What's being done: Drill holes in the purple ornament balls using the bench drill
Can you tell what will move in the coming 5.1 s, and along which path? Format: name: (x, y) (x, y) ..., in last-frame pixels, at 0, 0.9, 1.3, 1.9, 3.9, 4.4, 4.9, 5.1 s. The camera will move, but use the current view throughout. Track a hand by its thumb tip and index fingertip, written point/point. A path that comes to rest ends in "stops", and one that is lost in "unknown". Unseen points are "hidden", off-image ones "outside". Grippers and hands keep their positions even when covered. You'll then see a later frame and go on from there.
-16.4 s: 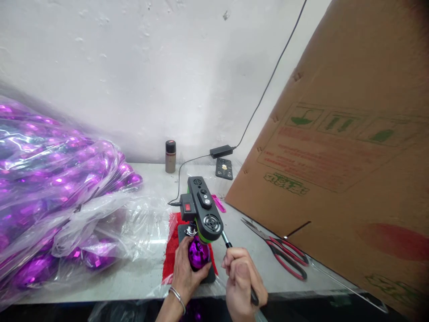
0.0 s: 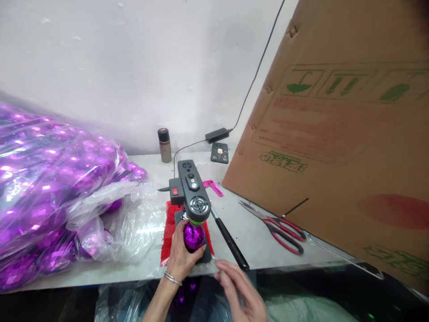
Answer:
purple ornament ball: hidden hidden hidden hidden (145, 216) (185, 238) (194, 243) (192, 240)
bench drill lever with black grip: (230, 241) (234, 253) (233, 254) (233, 254) (232, 244) (234, 241) (235, 244) (234, 245)
left hand: (201, 244)/(186, 221) (204, 248)/(190, 223) (204, 247)/(191, 223) (203, 247)/(191, 222) (136, 207)/(147, 209) (190, 244)/(176, 227) (198, 254)/(184, 232) (197, 250)/(184, 227)
right hand: (227, 272)/(219, 262) (227, 244)/(220, 263) (227, 245)/(220, 264) (226, 250)/(218, 266) (223, 229)/(219, 252) (223, 223)/(216, 247) (224, 228)/(215, 250) (224, 228)/(214, 249)

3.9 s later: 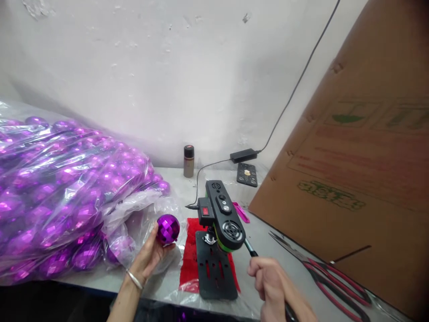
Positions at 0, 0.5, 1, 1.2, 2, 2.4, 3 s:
purple ornament ball: (168, 229) (206, 263) (215, 271) (214, 267) stops
bench drill lever with black grip: (271, 285) (276, 282) (276, 287) (275, 287) (273, 298) stops
left hand: (161, 219)/(169, 223) (212, 272)/(196, 248) (219, 286)/(205, 255) (219, 280)/(205, 250) (224, 280)/(208, 249) stops
right hand: (262, 264)/(256, 292) (264, 258)/(255, 285) (264, 263)/(253, 288) (263, 264)/(253, 287) (266, 281)/(253, 303) (268, 284)/(253, 304) (269, 288)/(252, 306)

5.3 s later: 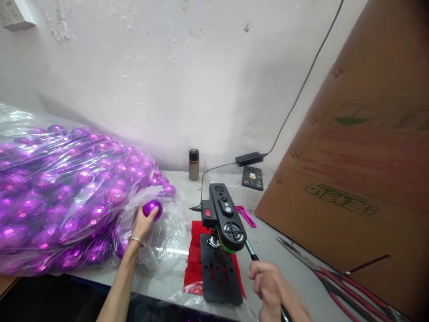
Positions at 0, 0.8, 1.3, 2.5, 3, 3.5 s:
purple ornament ball: (152, 210) (204, 257) (217, 272) (220, 271) stops
bench drill lever with black grip: (269, 288) (275, 281) (274, 285) (273, 297) (272, 299) (271, 300)
left hand: (155, 205)/(150, 205) (205, 258)/(193, 247) (220, 290)/(205, 257) (225, 288)/(210, 253) stops
right hand: (259, 270)/(256, 298) (263, 260)/(258, 287) (263, 266)/(257, 291) (268, 284)/(254, 304) (267, 286)/(253, 304) (270, 285)/(255, 308)

